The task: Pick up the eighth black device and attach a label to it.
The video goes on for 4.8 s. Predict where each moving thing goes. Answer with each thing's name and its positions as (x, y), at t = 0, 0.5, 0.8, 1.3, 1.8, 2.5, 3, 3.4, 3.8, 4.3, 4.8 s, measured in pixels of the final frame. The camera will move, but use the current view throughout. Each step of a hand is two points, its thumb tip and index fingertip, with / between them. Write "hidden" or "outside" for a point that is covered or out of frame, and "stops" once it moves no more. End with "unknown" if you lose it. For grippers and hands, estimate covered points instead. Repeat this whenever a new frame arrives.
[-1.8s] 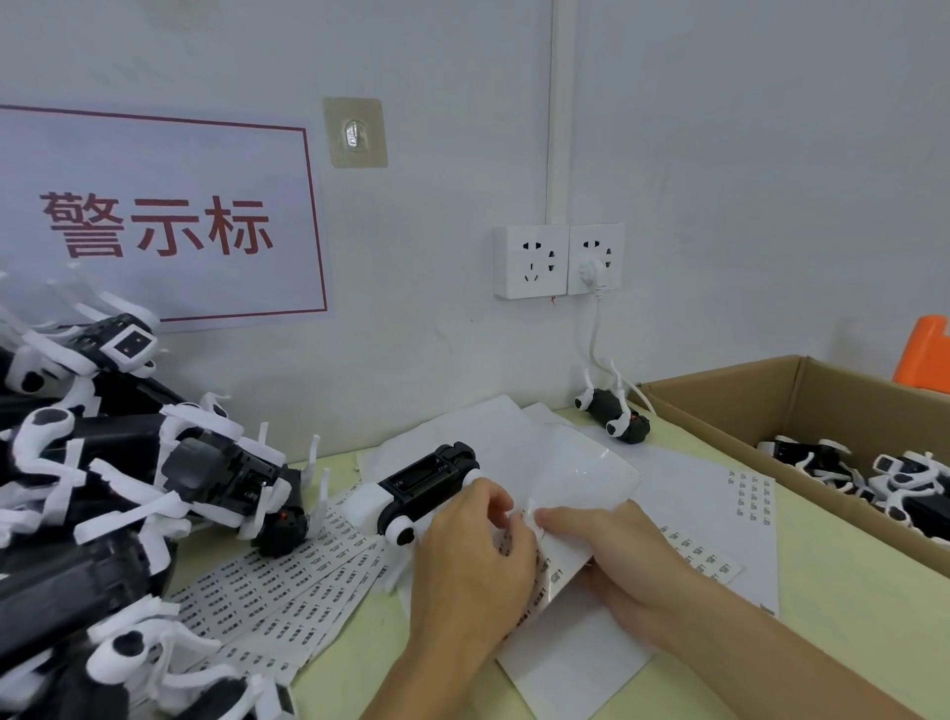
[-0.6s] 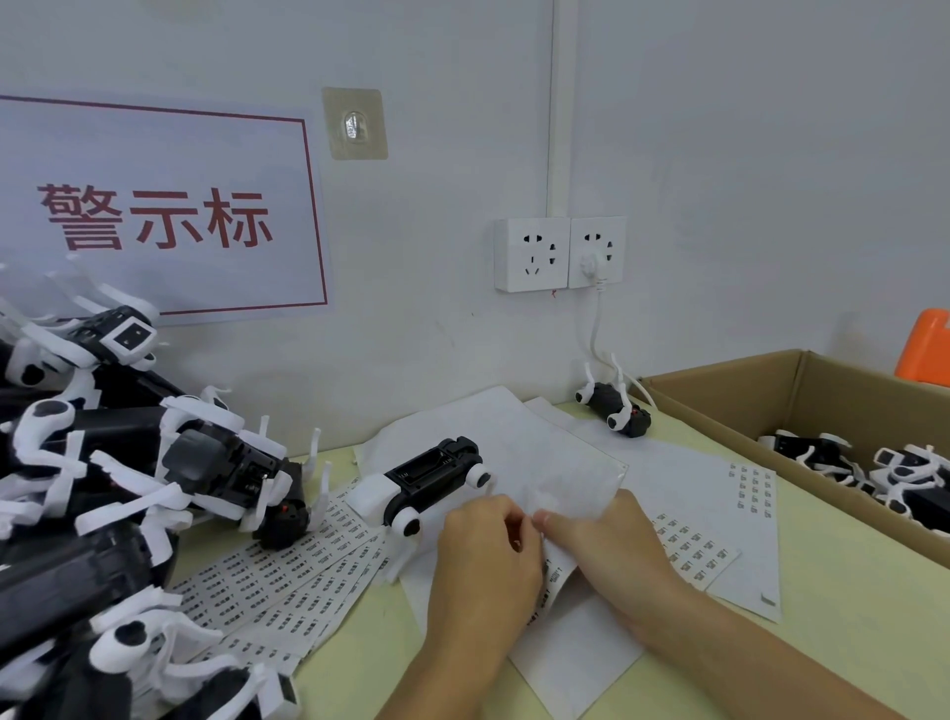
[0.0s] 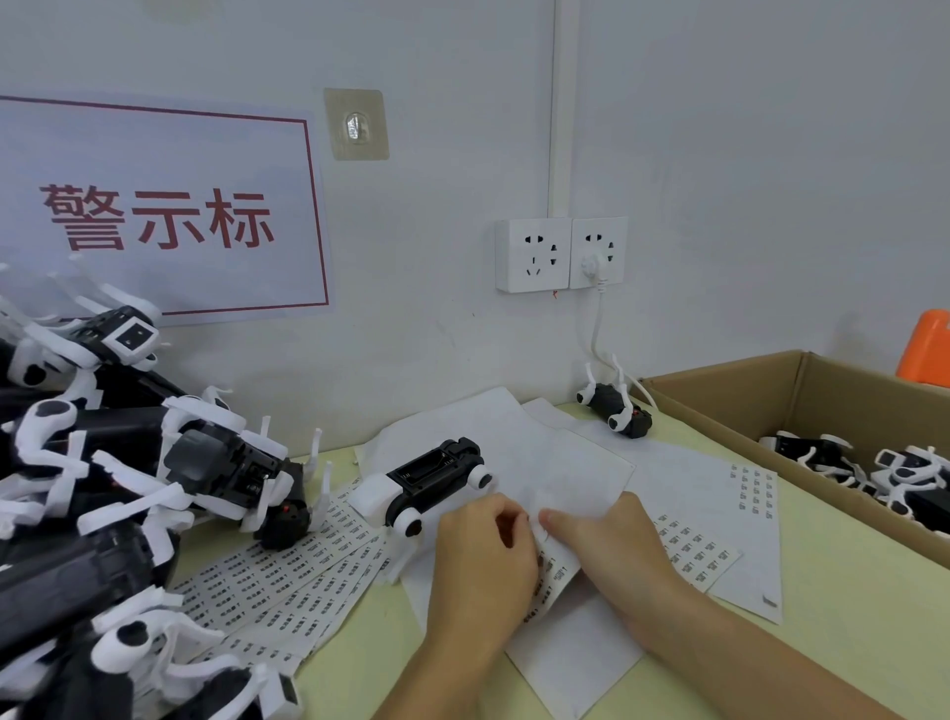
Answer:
glossy sheet of labels: (549, 527) (548, 527) (545, 528) (543, 527) (544, 528) (539, 522) (540, 522) (537, 522) (538, 524) (534, 523) (532, 517)
left hand: (519, 513)/(539, 531) (528, 504)/(533, 523) (528, 503)/(519, 534) (525, 537)/(517, 549) (529, 517)/(539, 523) (511, 518)/(534, 515) (527, 507)/(546, 517) (524, 512)/(544, 524) (517, 514)/(530, 520) (514, 509)/(530, 524) (503, 507)/(504, 535)
right hand: (538, 516)/(560, 507) (537, 515)/(553, 509) (536, 518)/(550, 521) (529, 526)/(542, 516) (536, 516)/(550, 501) (532, 518)/(528, 500) (534, 514)/(532, 493) (529, 517)/(528, 498) (529, 516)/(538, 498) (534, 521)/(534, 514) (588, 475)/(611, 449)

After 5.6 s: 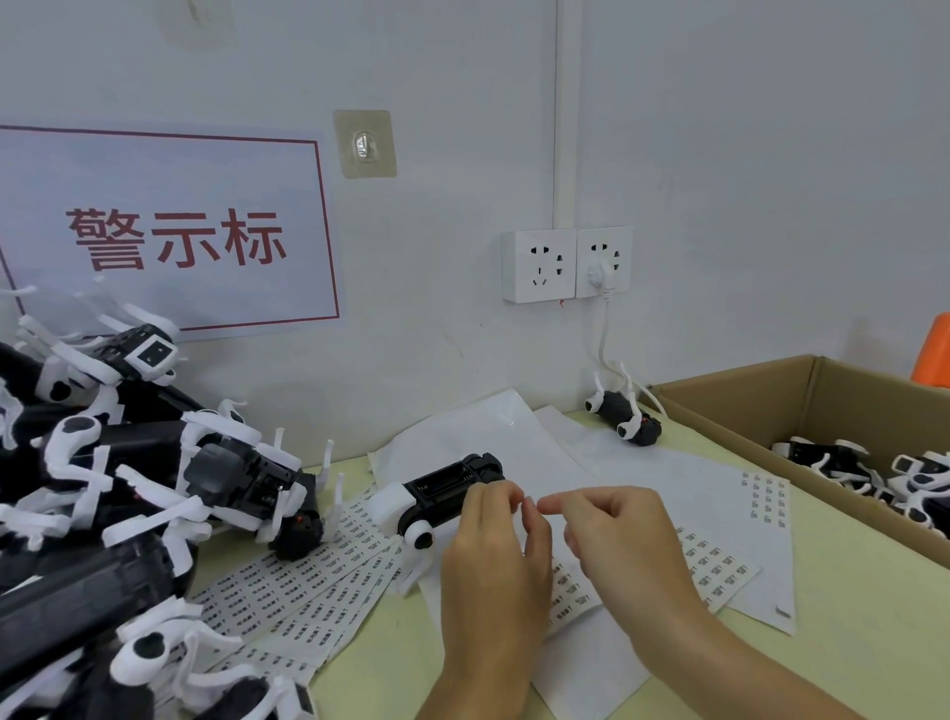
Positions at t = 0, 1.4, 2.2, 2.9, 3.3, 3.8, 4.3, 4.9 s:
black robot dog with white legs: (444, 494) (444, 494) (444, 494) (446, 481) (470, 474) (532, 515) (536, 524) (539, 530)
small white label: hidden (529, 494) (546, 496) (550, 495) (557, 472) (560, 478) (561, 494) (559, 503)
left hand: (530, 501)/(528, 501) (530, 494)/(535, 499) (513, 494)/(544, 501) (459, 516)/(458, 471) (495, 450)/(478, 466) (559, 501)/(530, 447) (547, 520)/(546, 442) (567, 518)/(554, 448)
right hand: (560, 504)/(526, 510) (563, 520)/(523, 501) (560, 500)/(544, 504) (551, 497)/(550, 494) (557, 471)/(556, 480) (569, 470)/(563, 486) (570, 475)/(567, 503) (562, 480)/(556, 509)

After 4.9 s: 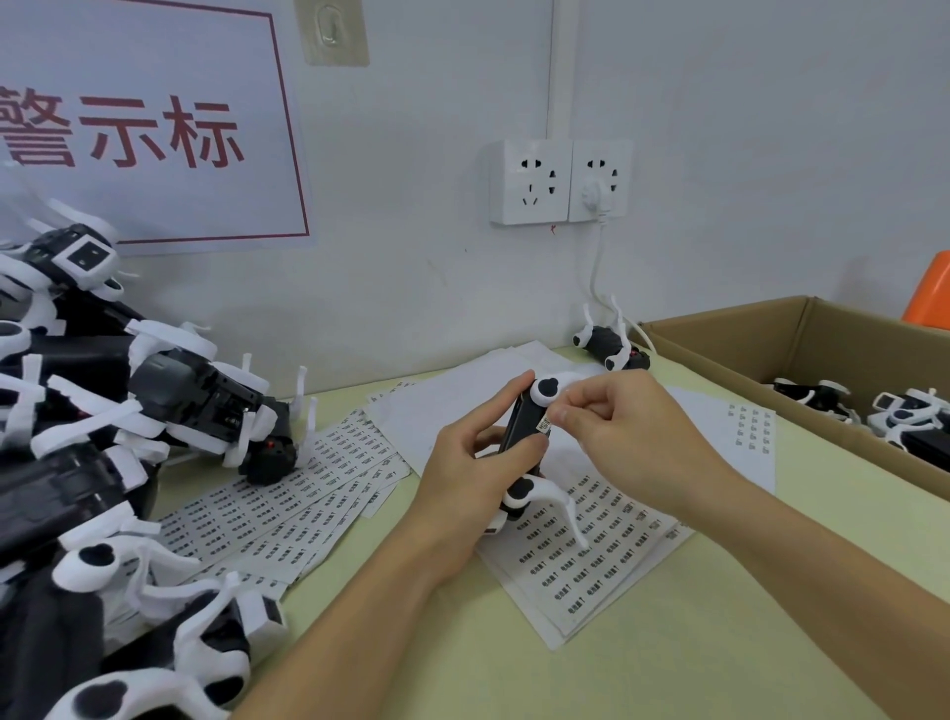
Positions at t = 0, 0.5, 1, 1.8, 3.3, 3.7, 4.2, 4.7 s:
small white label: (543, 425) (542, 425) (541, 423) (536, 422) hidden (520, 411) stops
left hand: (551, 438)/(540, 368) (543, 425)/(536, 367) (541, 425)/(534, 367) (537, 422)/(531, 364) (535, 426)/(534, 369) (502, 425)/(519, 365) stops
right hand: (547, 402)/(540, 430) (546, 404)/(542, 433) (545, 404)/(542, 429) (544, 410)/(541, 415) (539, 400)/(547, 422) (562, 412)/(522, 395) (552, 436)/(508, 410) (560, 426)/(511, 394)

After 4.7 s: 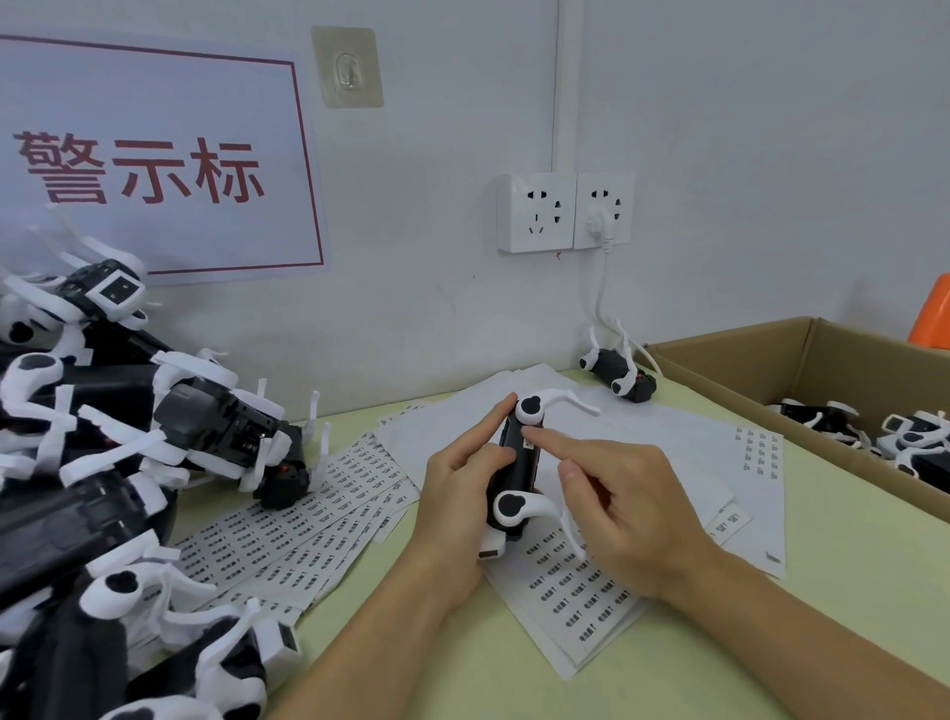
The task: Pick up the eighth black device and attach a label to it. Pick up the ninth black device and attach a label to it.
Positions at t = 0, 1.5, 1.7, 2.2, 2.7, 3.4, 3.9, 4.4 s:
black robot dog with white legs: (514, 472) (523, 473) (523, 472) (521, 470) (517, 460) (537, 425) (557, 412) (549, 450)
small white label: (528, 441) hidden (539, 444) (538, 445) (523, 421) hidden hidden hidden
left hand: (510, 451)/(527, 391) (543, 457)/(536, 393) (550, 442)/(533, 391) (542, 456)/(538, 390) (513, 446)/(501, 408) (491, 425)/(469, 408) (494, 416)/(482, 390) (461, 417)/(471, 424)
right hand: (568, 454)/(521, 421) (531, 442)/(536, 466) (541, 442)/(533, 464) (539, 433)/(539, 463) (589, 415)/(580, 432) (561, 442)/(559, 391) (623, 381)/(577, 395) (563, 482)/(544, 414)

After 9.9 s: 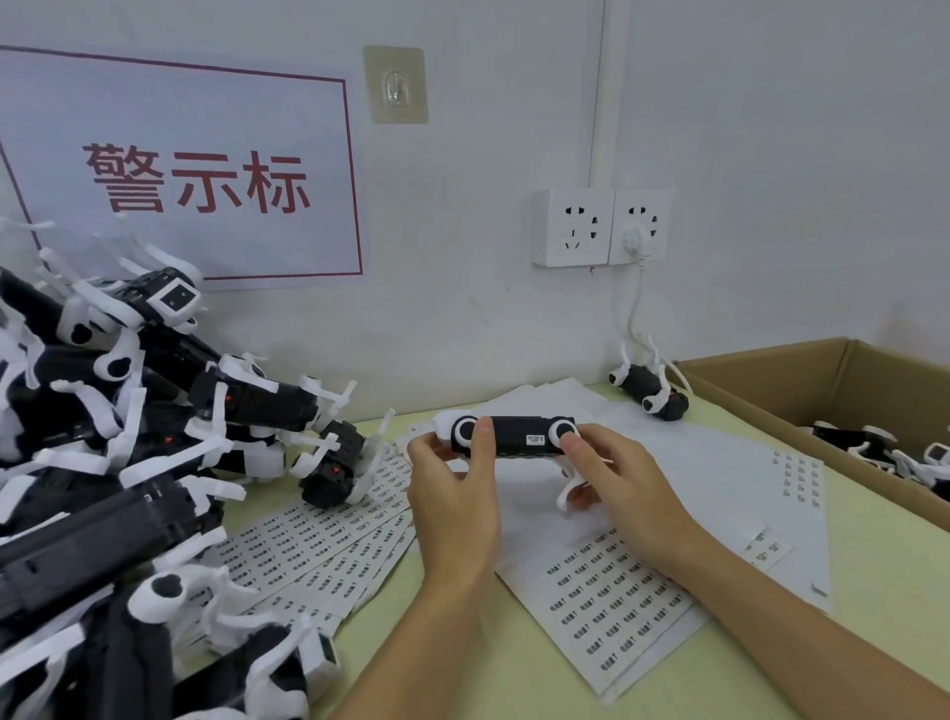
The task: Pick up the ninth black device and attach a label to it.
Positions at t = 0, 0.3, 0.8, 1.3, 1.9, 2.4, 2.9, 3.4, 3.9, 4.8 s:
black robot dog with white legs: (511, 435) (511, 437) (540, 442) (525, 439) (541, 441) (540, 427) (495, 439) (503, 445) (510, 446) (487, 448)
left hand: (480, 414)/(466, 436) (479, 412)/(463, 425) (522, 428)/(491, 429) (489, 418)/(476, 433) (512, 424)/(504, 403) (554, 442)/(463, 381) (494, 435)/(514, 434) (500, 440)/(518, 430) (508, 436)/(521, 437) (481, 419)/(490, 429)
right hand: (565, 431)/(545, 443) (563, 430)/(546, 443) (560, 439)/(561, 431) (562, 458)/(553, 427) (585, 439)/(564, 439) (563, 443)/(571, 427) (522, 450)/(527, 453) (538, 445)/(532, 454) (551, 440)/(538, 450) (520, 467)/(509, 426)

